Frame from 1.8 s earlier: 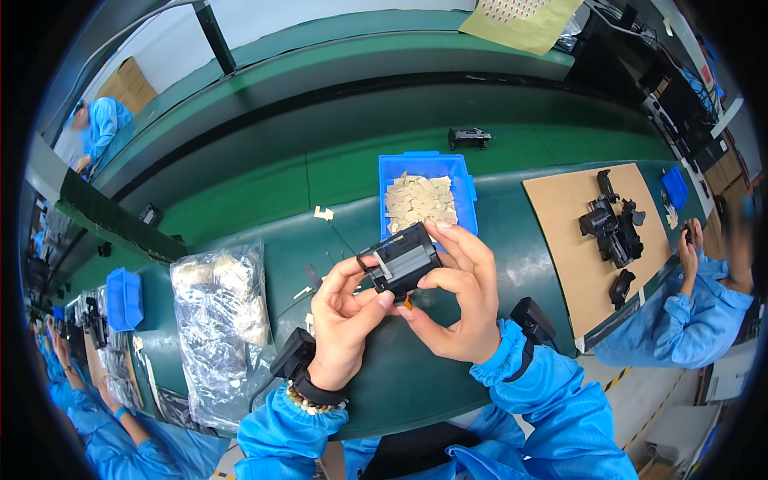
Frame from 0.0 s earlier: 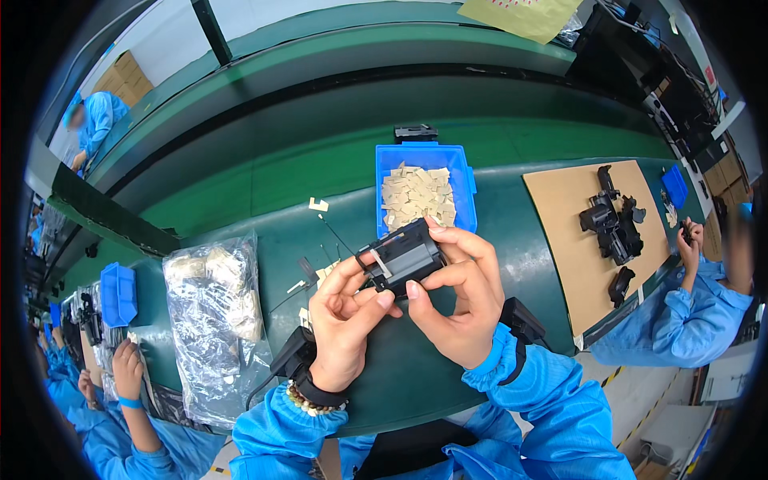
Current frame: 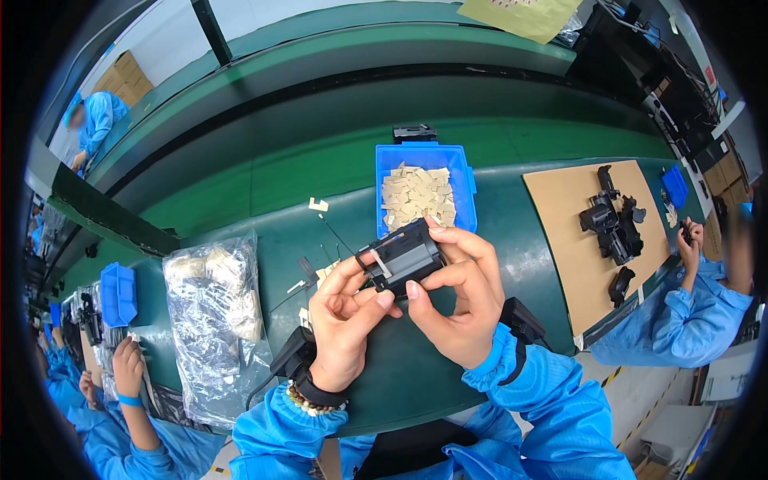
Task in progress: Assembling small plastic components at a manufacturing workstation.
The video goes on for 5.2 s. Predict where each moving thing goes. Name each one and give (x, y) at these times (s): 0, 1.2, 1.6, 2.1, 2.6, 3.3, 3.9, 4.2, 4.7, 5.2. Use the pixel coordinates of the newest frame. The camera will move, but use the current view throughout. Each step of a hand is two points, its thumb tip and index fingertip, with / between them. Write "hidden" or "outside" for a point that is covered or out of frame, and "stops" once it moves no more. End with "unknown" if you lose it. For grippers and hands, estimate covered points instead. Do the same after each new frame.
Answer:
black plastic housing: (403, 257) (401, 257) (403, 257) (395, 254) (382, 255) (376, 260) (465, 190) (460, 200) (429, 228) (393, 255)
flex antenna with thin wire: (380, 263) (379, 265) (379, 262) (385, 241) (385, 270) (375, 269) (452, 195) (445, 202) (409, 210) (385, 243)
left hand: (387, 295)/(373, 251) (387, 299)/(371, 256) (386, 294)/(370, 254) (374, 271)/(362, 232) (372, 287)/(366, 277) (356, 280)/(345, 268) (370, 235)/(378, 229) (441, 231)/(430, 193) (382, 232)/(363, 216) (378, 259)/(363, 213)
right hand: (413, 284)/(429, 283) (412, 280)/(427, 281) (410, 273)/(433, 224) (409, 273)/(417, 215) (393, 293)/(404, 229) (384, 299)/(400, 236) (460, 226)/(495, 175) (457, 237)/(487, 184) (426, 263)/(457, 207) (397, 291)/(416, 232)

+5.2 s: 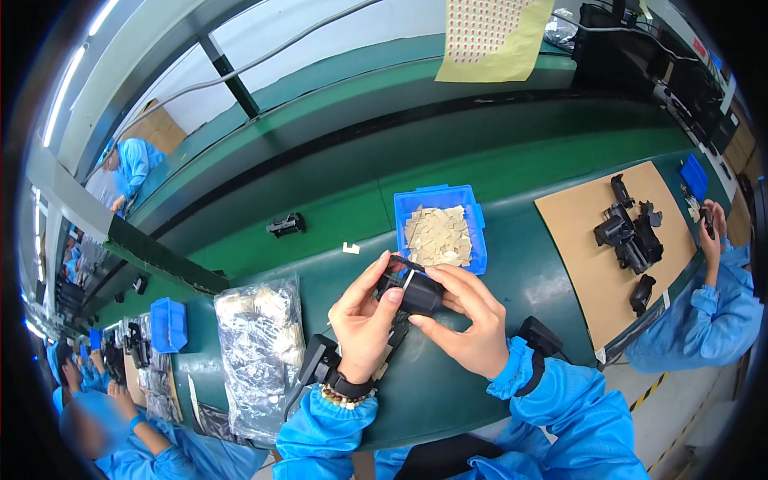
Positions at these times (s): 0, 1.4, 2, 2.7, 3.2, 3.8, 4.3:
black plastic housing: (413, 288) (399, 302) (431, 300) (435, 305) (370, 202) (314, 211) (314, 211)
flex antenna with thin wire: (406, 278) (391, 289) (424, 296) (424, 299) (344, 197) hidden hidden
left hand: (401, 292)/(386, 254) (384, 290)/(381, 263) (414, 322)/(405, 272) (415, 326)/(408, 278) (355, 220)/(329, 186) (319, 225)/(308, 190) (362, 343)/(360, 331)

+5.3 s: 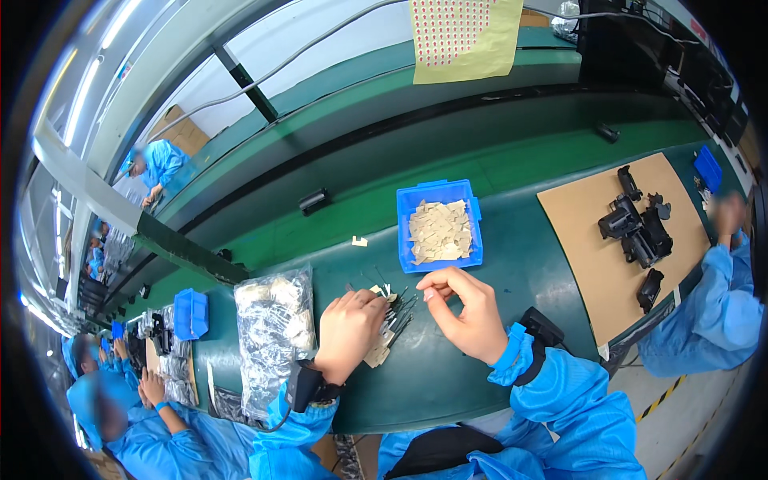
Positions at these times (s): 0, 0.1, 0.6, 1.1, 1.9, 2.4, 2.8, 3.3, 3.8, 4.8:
black plastic housing: (617, 221) (617, 221) (617, 221) (617, 221) (617, 221) (617, 221) (617, 221) (615, 219) (463, 271) (414, 274)
flex antenna with thin wire: hidden hidden (383, 326) (405, 282) (400, 323) (394, 303) (389, 279) (406, 291) (428, 323) (397, 288)
left hand: (381, 308)/(382, 304) (379, 308)/(381, 304) (376, 333)/(379, 324) (414, 290)/(427, 276) (410, 308)/(410, 307) (398, 299)/(396, 296) (380, 274)/(379, 273) (396, 284)/(394, 279) (420, 323)/(415, 316) (400, 302)/(397, 269)
right hand: (431, 292)/(426, 285) (431, 292)/(426, 285) (429, 293)/(424, 288) (425, 294)/(424, 282) (420, 317)/(418, 299) (415, 304)/(416, 293) (527, 220)/(538, 191) (614, 212)/(610, 215) (460, 244)/(452, 222) (411, 322)/(426, 283)

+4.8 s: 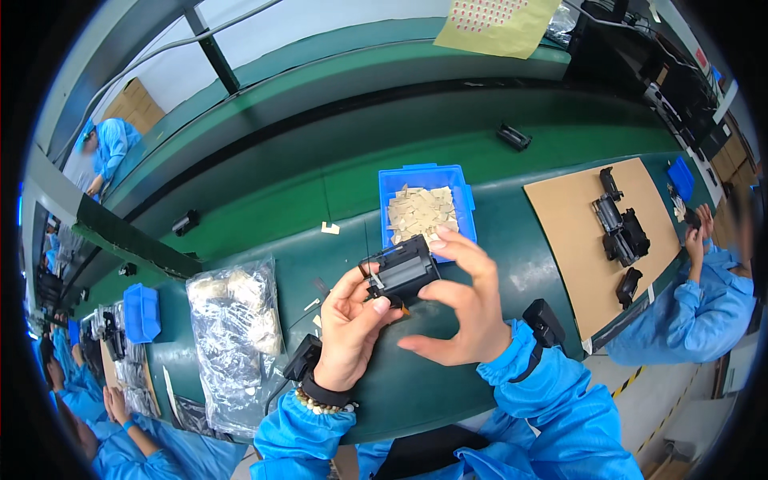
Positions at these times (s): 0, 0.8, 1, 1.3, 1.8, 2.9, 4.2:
right hand: (404, 327)/(426, 284) (414, 295)/(420, 294) (414, 295)/(419, 295) (410, 298)/(417, 299) (406, 299)/(418, 301) (406, 302)/(418, 304) (406, 297)/(414, 295)

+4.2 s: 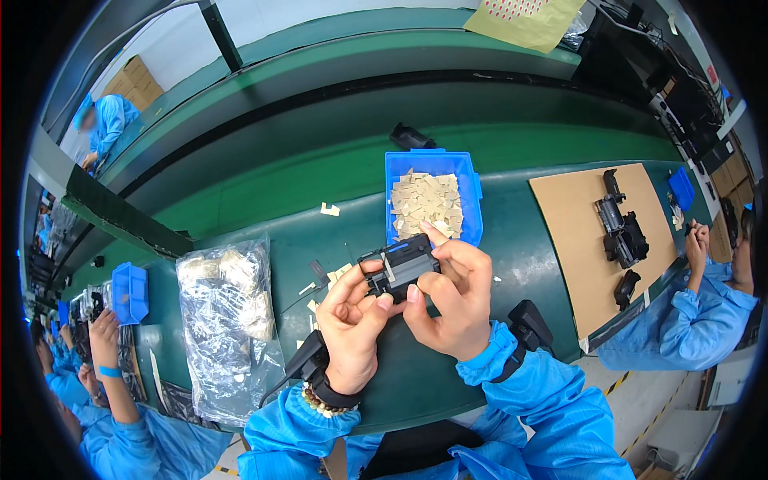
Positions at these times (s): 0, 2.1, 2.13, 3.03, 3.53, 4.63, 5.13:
black plastic housing: (401, 266) (443, 256) (444, 254) (471, 283) (476, 276) (636, 259) (526, 271)
flex antenna with thin wire: (388, 269) (382, 255) (380, 251) (386, 268) (381, 260) (412, 235) (396, 253)
left hand: (384, 295)/(375, 258) (378, 281)/(372, 248) (376, 276)/(372, 245) (376, 286)/(364, 281) (364, 271)/(354, 264) (400, 245)/(393, 237) (369, 271)/(333, 219)
right hand: (410, 285)/(418, 282) (400, 277)/(422, 219) (404, 272)/(422, 217) (398, 295)/(405, 233) (396, 292)/(411, 227) (424, 272)/(445, 207) (409, 305)/(425, 232)

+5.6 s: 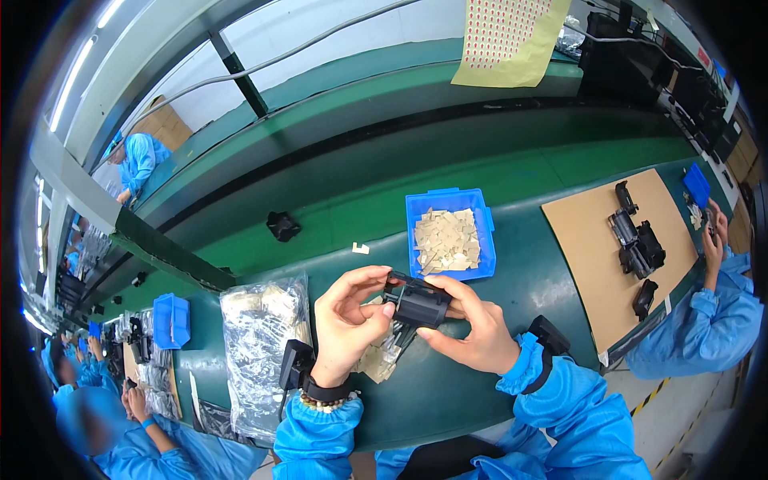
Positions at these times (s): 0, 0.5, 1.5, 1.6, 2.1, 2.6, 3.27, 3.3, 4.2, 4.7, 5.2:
black plastic housing: (416, 301) (451, 297) (485, 303) (494, 285) (333, 202) (362, 206) stops
flex antenna with thin wire: (400, 299) (426, 302) (426, 295) (412, 281) (316, 203) hidden hidden hidden hidden hidden hidden
flex antenna with thin wire: hidden hidden hidden hidden hidden hidden hidden hidden (381, 320) (416, 300) (413, 317)
left hand: (391, 308)/(385, 269) (414, 310)/(405, 280) (418, 324)/(411, 274) (410, 309)/(397, 257) (316, 217)/(300, 191) (383, 327)/(377, 324) (375, 321)/(372, 311) (374, 321)/(371, 310) (372, 326)/(372, 315) (406, 300)/(407, 294) (415, 315)/(418, 308)
right hand: (425, 335)/(432, 275) (427, 318)/(435, 287) (429, 312)/(425, 291) (443, 297)/(442, 263) (448, 285)/(449, 256) (450, 303)/(446, 287) (450, 301)/(443, 294) (451, 301)/(443, 295) (407, 343)/(404, 334) (445, 294)/(422, 291) (430, 322)/(427, 297)

